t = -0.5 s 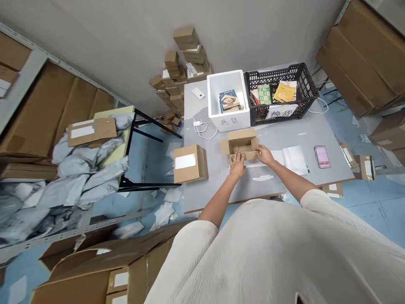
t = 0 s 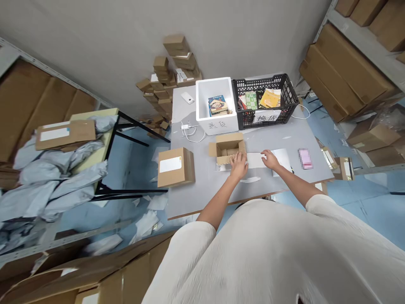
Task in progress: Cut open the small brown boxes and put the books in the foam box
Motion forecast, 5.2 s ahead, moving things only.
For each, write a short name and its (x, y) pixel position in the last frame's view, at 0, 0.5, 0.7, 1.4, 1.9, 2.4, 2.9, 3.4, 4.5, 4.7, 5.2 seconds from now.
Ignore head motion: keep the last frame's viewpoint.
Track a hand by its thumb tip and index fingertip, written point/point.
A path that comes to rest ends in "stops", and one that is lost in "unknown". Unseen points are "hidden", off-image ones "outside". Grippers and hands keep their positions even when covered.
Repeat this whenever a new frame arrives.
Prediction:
translucent white wrapping sleeve: (280, 160) (281, 160) (282, 159) (290, 154) (288, 156) (290, 154) (297, 152) (290, 155) (309, 144) stops
thin light-blue illustrated book: hidden hidden hidden hidden (280, 160) (277, 157) (269, 159) (260, 164) (263, 164) (270, 158) (266, 163)
left hand: (246, 164)/(247, 155) (269, 170)/(270, 163) (274, 170)/(273, 162) (282, 166)/(282, 154) (276, 174)/(277, 167) (277, 171)/(276, 166) (268, 162)/(269, 164) (257, 172)/(254, 167) (261, 173)/(258, 168) (266, 170)/(265, 164) (264, 171)/(265, 167)
right hand: (263, 158)/(260, 154) (283, 166)/(283, 160) (284, 166)/(284, 160) (288, 164)/(284, 156) (285, 164)/(284, 164) (283, 162)/(282, 160) (273, 163)/(274, 164) (285, 165)/(281, 163) (269, 164)/(270, 164) (276, 158)/(276, 158) (269, 169)/(269, 167)

